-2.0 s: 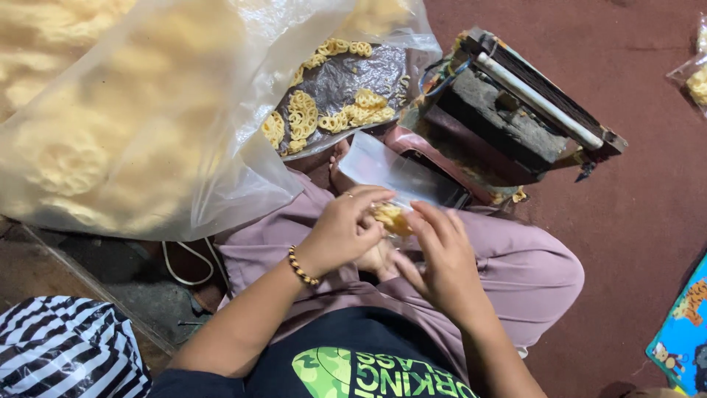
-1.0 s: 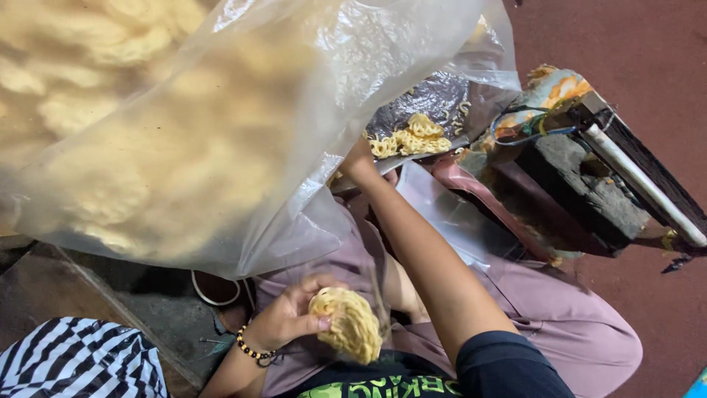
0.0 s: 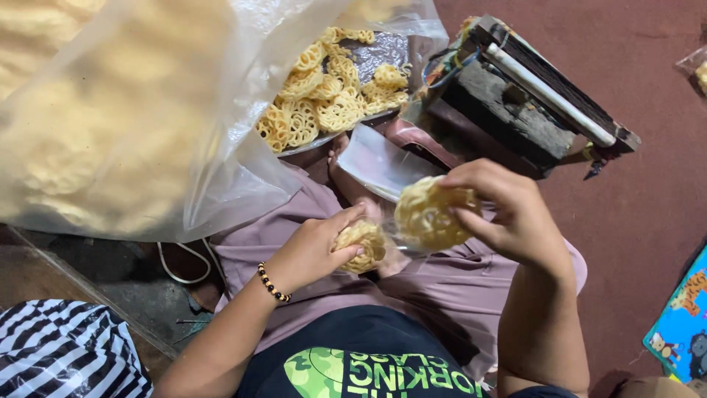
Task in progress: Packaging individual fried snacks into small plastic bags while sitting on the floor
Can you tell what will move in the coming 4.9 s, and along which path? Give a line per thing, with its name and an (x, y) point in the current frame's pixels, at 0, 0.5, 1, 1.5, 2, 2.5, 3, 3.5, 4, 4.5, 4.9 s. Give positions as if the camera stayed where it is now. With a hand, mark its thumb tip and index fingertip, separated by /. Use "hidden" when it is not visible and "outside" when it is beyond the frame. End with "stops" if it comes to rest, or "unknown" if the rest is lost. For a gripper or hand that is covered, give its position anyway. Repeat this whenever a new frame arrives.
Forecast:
small clear bag with yellow cracker: (365, 243) (390, 261) (411, 279) (424, 265) (444, 261) (451, 249) (515, 214) (541, 203) (522, 206) (489, 156) (491, 154)
round pale lattice cracker: (435, 213) (481, 224) (417, 291) (414, 272) (439, 264) (445, 249) (517, 213) (538, 201) (520, 206) (488, 153) (491, 151)
left hand: (357, 252)/(366, 206) (383, 271)/(386, 224) (404, 299)/(410, 252) (409, 267)/(413, 231) (426, 241)/(436, 228) (413, 213)/(417, 207) (443, 166)/(454, 164) (516, 197)/(536, 161) (488, 172)/(501, 170) (491, 88)/(490, 92) (486, 86)/(487, 88)
right hand: (450, 207)/(440, 188) (512, 223)/(519, 201) (435, 270)/(429, 257) (491, 254)/(489, 227) (491, 262)/(491, 255) (519, 258)/(521, 259) (563, 243)/(562, 242) (599, 222)/(600, 217) (580, 224)/(581, 218) (555, 143)/(551, 147) (561, 144)/(557, 147)

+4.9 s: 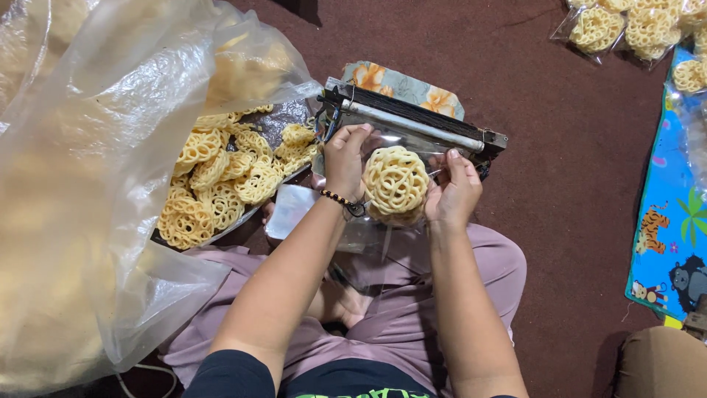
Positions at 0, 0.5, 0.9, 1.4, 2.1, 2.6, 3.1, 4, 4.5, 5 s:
small clear bag with yellow cracker: (397, 181) (396, 188) (370, 279) (344, 316) hidden hidden hidden hidden hidden hidden
round pale lattice cracker: (395, 179) (395, 188) (370, 280) (344, 319) hidden hidden hidden hidden hidden hidden
small empty clear plastic bag: hidden hidden hidden hidden (378, 272) (347, 310) (275, 285) (233, 284) (225, 301) (259, 348)
handful of yellow lattice crackers: hidden hidden hidden hidden hidden hidden hidden (229, 178) (227, 163) (353, 284)
left hand: (367, 126)/(369, 128) (366, 138)/(369, 139) (354, 259)/(356, 258) (344, 326)/(327, 264) (372, 317)/(385, 300) (343, 300)/(351, 283) (266, 290)/(262, 266) (217, 312)/(215, 300) (213, 313)/(201, 286) (261, 306)/(269, 276)
right hand: (454, 153)/(452, 157) (458, 163)/(455, 162) (397, 263)/(387, 258) (360, 339)/(369, 295) (436, 251)/(437, 229) (362, 319)/(353, 292) (291, 250)/(287, 246) (230, 180)/(225, 162) (246, 174)/(233, 148) (370, 285)/(328, 240)

